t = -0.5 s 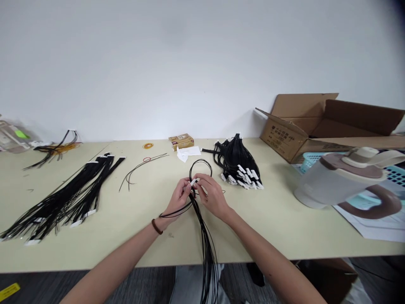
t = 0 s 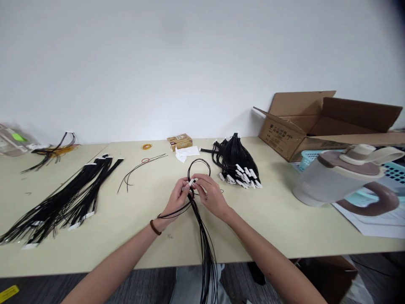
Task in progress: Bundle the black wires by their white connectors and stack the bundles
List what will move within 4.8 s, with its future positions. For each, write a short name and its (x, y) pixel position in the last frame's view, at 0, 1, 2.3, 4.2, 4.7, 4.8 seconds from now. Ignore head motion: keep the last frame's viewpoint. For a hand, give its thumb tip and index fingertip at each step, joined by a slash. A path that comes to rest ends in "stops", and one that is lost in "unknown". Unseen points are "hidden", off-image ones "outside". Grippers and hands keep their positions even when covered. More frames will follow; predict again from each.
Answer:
right hand: (197, 185)/(192, 188) (197, 185)/(196, 187) (218, 169)/(212, 163) (194, 188)/(187, 187) (230, 164)/(226, 155) (214, 173)/(208, 168)

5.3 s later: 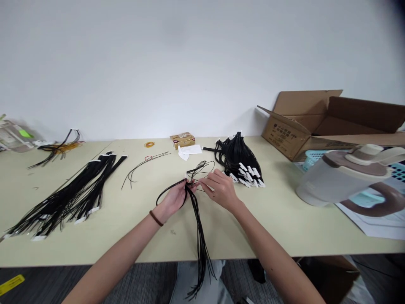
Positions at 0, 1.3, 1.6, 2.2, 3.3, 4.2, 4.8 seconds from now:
right hand: (202, 182)/(200, 183) (204, 180)/(203, 180) (204, 179)/(202, 181) (204, 179)/(202, 180) (201, 181)/(201, 185) (201, 182)/(195, 177) (197, 188)/(193, 188)

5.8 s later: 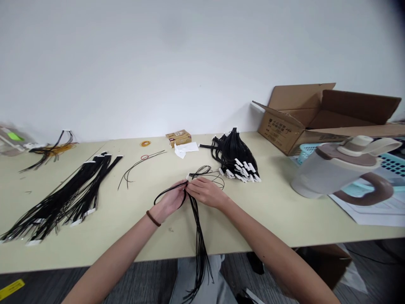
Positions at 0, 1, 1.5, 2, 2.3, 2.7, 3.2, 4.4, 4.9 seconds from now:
left hand: (188, 183)/(186, 180) (187, 179)/(185, 178) (185, 177)/(184, 177) stops
right hand: (190, 191)/(188, 191) (220, 161)/(216, 159) (196, 179)/(198, 183) (196, 180)/(197, 184) (195, 180)/(198, 186) (195, 181)/(198, 187) (193, 182)/(195, 189) (197, 177)/(198, 184) (194, 179)/(194, 182)

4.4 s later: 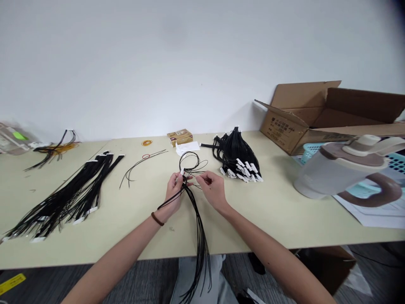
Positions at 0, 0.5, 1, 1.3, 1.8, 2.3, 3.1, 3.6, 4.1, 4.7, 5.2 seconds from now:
left hand: (184, 174)/(185, 178) (185, 175)/(185, 179) (190, 178)/(191, 182) (190, 178)/(192, 182) (189, 178)/(191, 181) (192, 183)/(195, 184) (187, 178)/(189, 179) (189, 180)/(189, 180) (187, 178)/(188, 178) stops
right hand: (198, 177)/(199, 184) (195, 179)/(195, 182) (196, 181)/(193, 185) (196, 181)/(194, 184) (196, 179)/(194, 179) (219, 163)/(213, 156) (201, 179)/(195, 175) (194, 187)/(190, 187) (196, 179)/(190, 179) (226, 160)/(222, 155) (199, 178)/(198, 180)

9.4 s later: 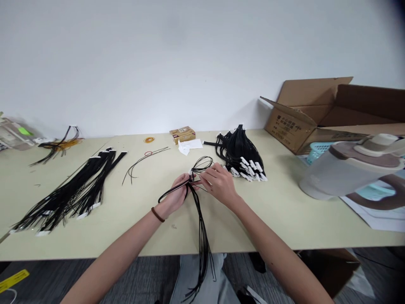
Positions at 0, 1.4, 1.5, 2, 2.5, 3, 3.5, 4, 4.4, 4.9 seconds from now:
left hand: (191, 175)/(194, 177) (193, 177)/(194, 179) (193, 177)/(193, 179) (197, 178)/(195, 182) (198, 180)/(197, 182) (193, 179)/(194, 178) (194, 180)/(193, 180) (194, 180)/(194, 179) (193, 177)/(193, 177) (190, 176)/(189, 177)
right hand: (202, 176)/(202, 181) (202, 177)/(203, 181) (202, 177)/(203, 181) (200, 177)/(200, 179) (201, 178)/(199, 182) (198, 180)/(195, 182) (194, 187)/(192, 188) (195, 187)/(193, 190) (195, 183)/(191, 184) (247, 150)/(241, 150)

